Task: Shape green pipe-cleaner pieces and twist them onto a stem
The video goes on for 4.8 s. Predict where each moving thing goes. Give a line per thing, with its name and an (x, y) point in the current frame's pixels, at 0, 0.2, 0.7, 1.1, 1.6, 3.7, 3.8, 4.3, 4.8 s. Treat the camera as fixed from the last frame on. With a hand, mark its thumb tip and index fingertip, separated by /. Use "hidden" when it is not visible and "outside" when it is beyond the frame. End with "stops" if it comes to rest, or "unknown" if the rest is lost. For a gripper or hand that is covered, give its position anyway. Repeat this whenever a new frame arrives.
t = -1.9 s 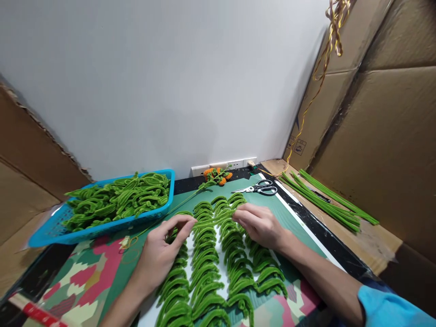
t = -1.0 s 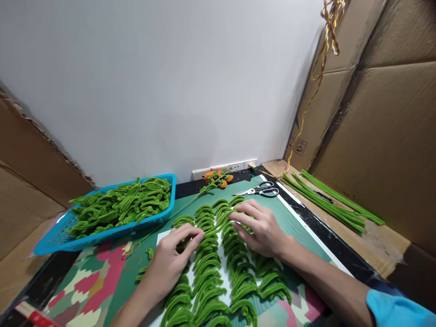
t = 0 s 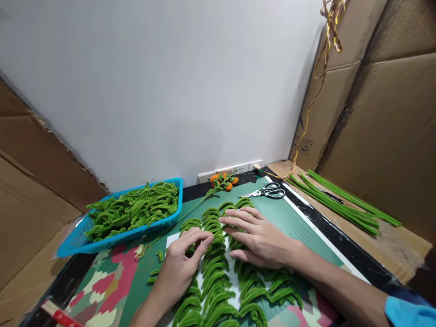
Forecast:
green pipe-cleaner piece: (216, 233) (215, 234) (211, 235) hidden hidden (181, 154) (183, 153) (199, 148) (198, 159)
left hand: (212, 240)/(213, 242) (211, 240)/(212, 241) (204, 235)/(207, 238) (203, 241)/(207, 240) (192, 244)/(199, 247) (161, 153)/(170, 141) (166, 156)/(173, 145) (177, 158)/(181, 149) (184, 164)/(187, 157)
right hand: (230, 259)/(224, 234) (230, 271)/(222, 237) (232, 270)/(221, 238) (240, 245)/(226, 236) (257, 220)/(248, 208) (194, 157)/(191, 158) (200, 152)/(198, 157) (221, 144)/(213, 141) (218, 147)/(213, 151)

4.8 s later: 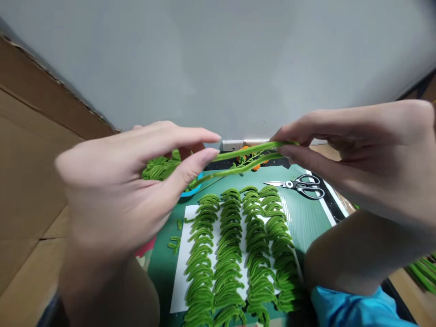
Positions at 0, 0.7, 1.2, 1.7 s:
green pipe-cleaner piece: (242, 157) (241, 158) (239, 168) (267, 175)
left hand: (213, 157)/(220, 144) (239, 166)/(237, 161) (237, 173)/(243, 176) (243, 187)/(234, 212)
right hand: (288, 147)/(275, 151) (253, 161)/(243, 166) (258, 162)/(259, 174) (304, 159)/(297, 181)

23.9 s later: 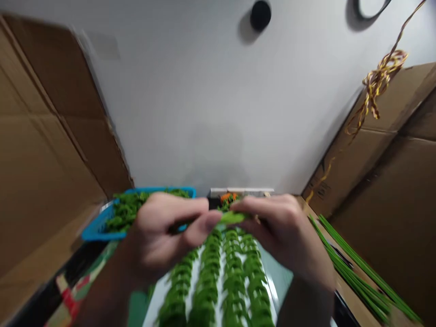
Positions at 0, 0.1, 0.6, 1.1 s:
green pipe-cleaner piece: (230, 218) (238, 225) (232, 220) (235, 224)
left hand: (217, 216)/(191, 245) (231, 229)/(200, 258) (245, 220)/(224, 240) (241, 225)/(232, 223)
right hand: (230, 224)/(229, 226) (244, 232)/(241, 232) (245, 237)/(260, 255) (242, 232)/(251, 251)

